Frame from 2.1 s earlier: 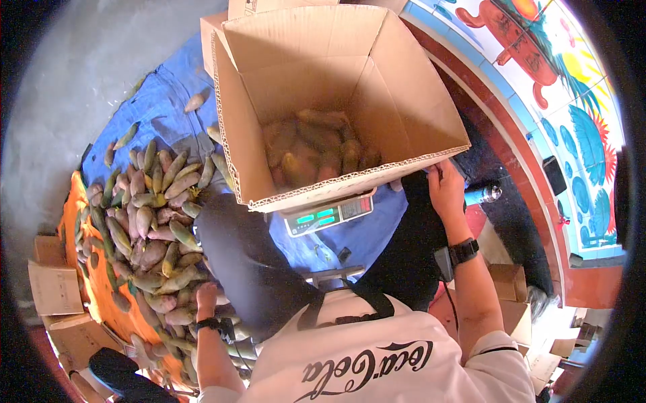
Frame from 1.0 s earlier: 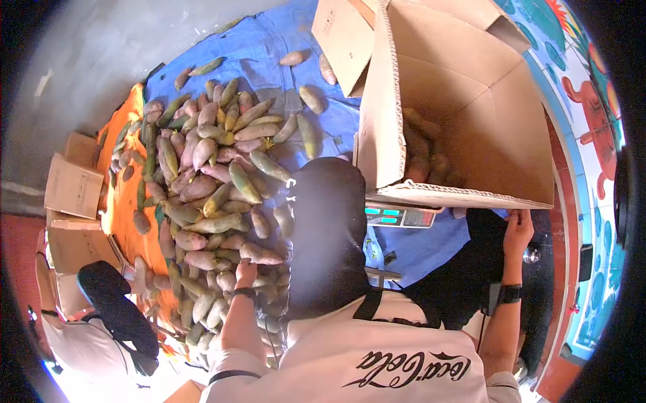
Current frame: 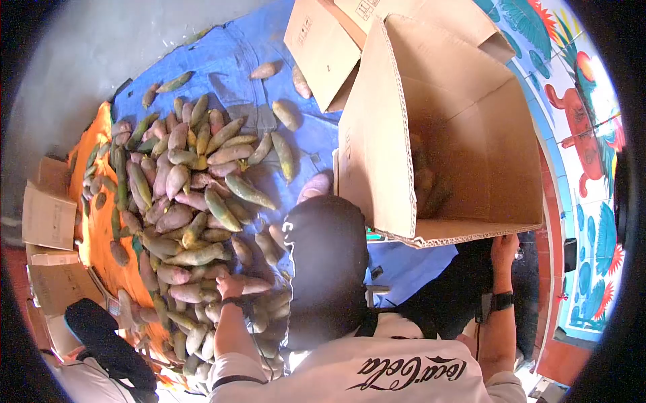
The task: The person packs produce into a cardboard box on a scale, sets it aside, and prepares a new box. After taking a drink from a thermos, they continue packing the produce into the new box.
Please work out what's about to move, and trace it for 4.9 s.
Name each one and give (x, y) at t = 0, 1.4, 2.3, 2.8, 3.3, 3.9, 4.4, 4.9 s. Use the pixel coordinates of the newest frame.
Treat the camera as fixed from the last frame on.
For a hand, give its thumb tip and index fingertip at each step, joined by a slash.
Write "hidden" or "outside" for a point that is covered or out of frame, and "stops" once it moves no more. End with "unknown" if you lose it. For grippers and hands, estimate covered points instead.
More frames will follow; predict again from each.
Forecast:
pinkish-purple oblong fruit: (249, 285) (255, 260) (381, 133) (402, 133) stops
left hand: (245, 283)/(225, 273) (265, 271)/(240, 260) (444, 216)/(461, 152) (307, 185)/(295, 158) (235, 260)/(232, 260) (251, 314)/(237, 301) (273, 324)/(256, 310) (264, 322)/(255, 314)

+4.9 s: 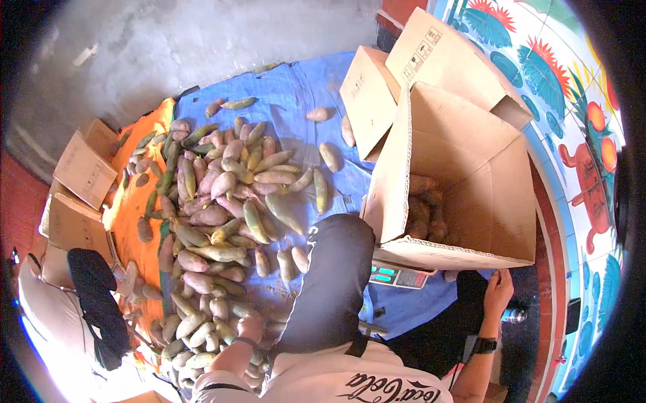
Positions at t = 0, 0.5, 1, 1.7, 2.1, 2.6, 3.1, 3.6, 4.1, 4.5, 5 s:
greenish oblong fruit: (264, 324) (262, 289) (299, 170) (447, 175) (445, 193) (453, 196) (444, 155) (447, 173) (477, 185) (474, 238) hidden
left hand: (261, 330)/(256, 321) (258, 288)/(240, 277) (298, 210)/(265, 177) (447, 201)/(440, 155) (449, 213)/(451, 171) (453, 218)/(443, 166) (379, 169)/(368, 127) (436, 185)/(413, 134) (481, 200)/(472, 154) (383, 172)/(380, 137) (309, 221)/(320, 212)
right hand: (498, 272)/(499, 268) (498, 272)/(499, 268) (500, 274)/(501, 270) (503, 278)/(504, 275) (503, 276)/(504, 274) (503, 278)/(505, 275) (504, 278)/(506, 276) (502, 274)/(503, 271) (501, 274)/(502, 271) (501, 274)/(501, 271) (522, 280)/(521, 277)

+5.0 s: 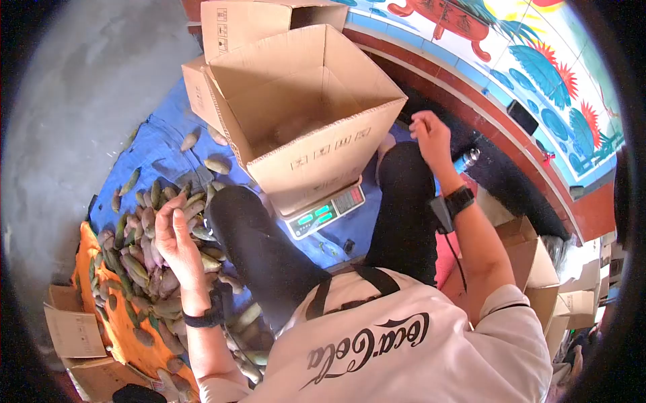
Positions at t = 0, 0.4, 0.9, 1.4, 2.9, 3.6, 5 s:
open cardboard box of produce: (301, 116) (301, 116) (301, 116) (300, 105) (482, 221) (482, 228) (482, 228)
empty cardboard box: (523, 257) (523, 257) (523, 257) (523, 257) (523, 257) (537, 300) (571, 261)
left hand: (177, 210)/(182, 199) (204, 178)/(207, 168) (206, 120)/(197, 115) (220, 125)/(212, 140) (442, 190)/(432, 190) (319, 135)/(316, 142) (286, 176)/(278, 163)
right hand: (417, 121)/(414, 119) (432, 126)/(428, 125) (394, 68)/(390, 79) (344, 66)/(353, 68) (526, 237)/(528, 243) (547, 264)/(551, 261) unknown

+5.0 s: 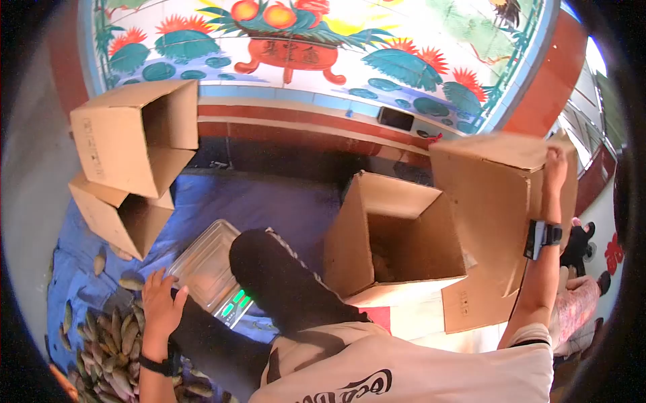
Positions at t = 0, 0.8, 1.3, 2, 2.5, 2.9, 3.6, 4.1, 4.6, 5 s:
open cardboard box of produce: (394, 240) (394, 240) (394, 240) (394, 240) (394, 240) (394, 240) (394, 240) (387, 243) (394, 255) (420, 256)
empty cardboard box: (500, 222) (286, 136) (187, 193) (178, 212) (179, 221) stops
left hand: (184, 292)/(173, 281) (166, 322)/(150, 312) (160, 338)/(142, 328) unknown
right hand: (550, 152)/(549, 149) (436, 12)/(426, 8) (205, 85)/(211, 95) (141, 182)/(147, 185) (136, 237)/(124, 233) (265, 154)/(262, 149) (413, 185)/(414, 174) (388, 193)/(392, 187) (397, 207)/(401, 205) (450, 214)/(453, 211)

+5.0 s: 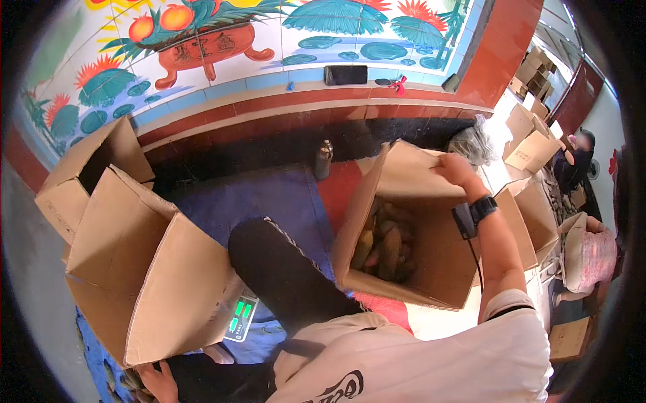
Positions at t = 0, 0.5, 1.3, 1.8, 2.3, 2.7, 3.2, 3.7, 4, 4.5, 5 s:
open cardboard box of produce: (409, 227) (446, 230) (428, 208) (428, 208) (428, 208) (428, 208) (428, 208) (428, 208) hidden hidden hidden
blue steel thermos: (323, 163) (323, 163) (323, 163) (323, 163) (323, 163) (323, 163) (322, 168) (309, 206) (253, 237) (213, 384) (202, 388)
steel thermos lid with strap: (326, 148) (326, 148) (326, 148) (326, 148) (326, 148) (326, 148) (328, 158) (314, 175) (269, 193) (180, 402) (174, 398)
left hand: (160, 363)/(146, 352) (160, 368)/(147, 358) (163, 386)/(153, 381) (166, 394)/(151, 388) (159, 382)/(145, 379) (155, 379)/(143, 381) (162, 392)/(149, 390) (148, 389)/(137, 384) (184, 383)/(155, 372) (259, 368)/(208, 340) (241, 373)/(198, 356)
right hand: (432, 171)/(436, 167) (499, 198)/(502, 197) (245, 215)/(242, 206) (231, 232)/(226, 221) (337, 174)/(340, 172) (332, 162)/(335, 155) (330, 164)/(334, 163) (318, 156)/(318, 153) (286, 159)/(293, 151) (175, 399)/(162, 387) outside/(127, 377)

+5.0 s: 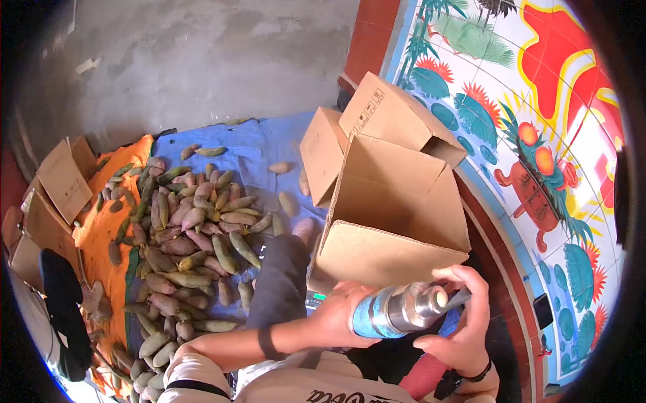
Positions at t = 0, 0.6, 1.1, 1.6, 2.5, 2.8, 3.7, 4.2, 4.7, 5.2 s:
blue steel thermos: (380, 313) (378, 325) (385, 330) (377, 324) (378, 332) (376, 337) (369, 335) (368, 323) (396, 323) (444, 334)
steel thermos lid with strap: (421, 305) (422, 317) (434, 324) (425, 318) (434, 332) (471, 327) (486, 326) (498, 330) (516, 333) (528, 343)
left hand: (376, 337)/(385, 300) (376, 345)/(381, 309) (373, 350)/(389, 313) (372, 340)/(384, 302) (363, 359)/(387, 311) (359, 365)/(386, 317) (365, 329)/(377, 297) (363, 316)/(379, 293) (380, 302)/(407, 290) (427, 298)/(451, 310)
right hand: (411, 342)/(451, 270) (396, 339)/(433, 280) (412, 354)/(455, 269) (408, 346)/(437, 274) (415, 367)/(436, 305) (435, 369)/(480, 283) (497, 349)/(528, 268) (518, 346)/(540, 270) (527, 368)/(558, 277) (536, 378)/(571, 290)

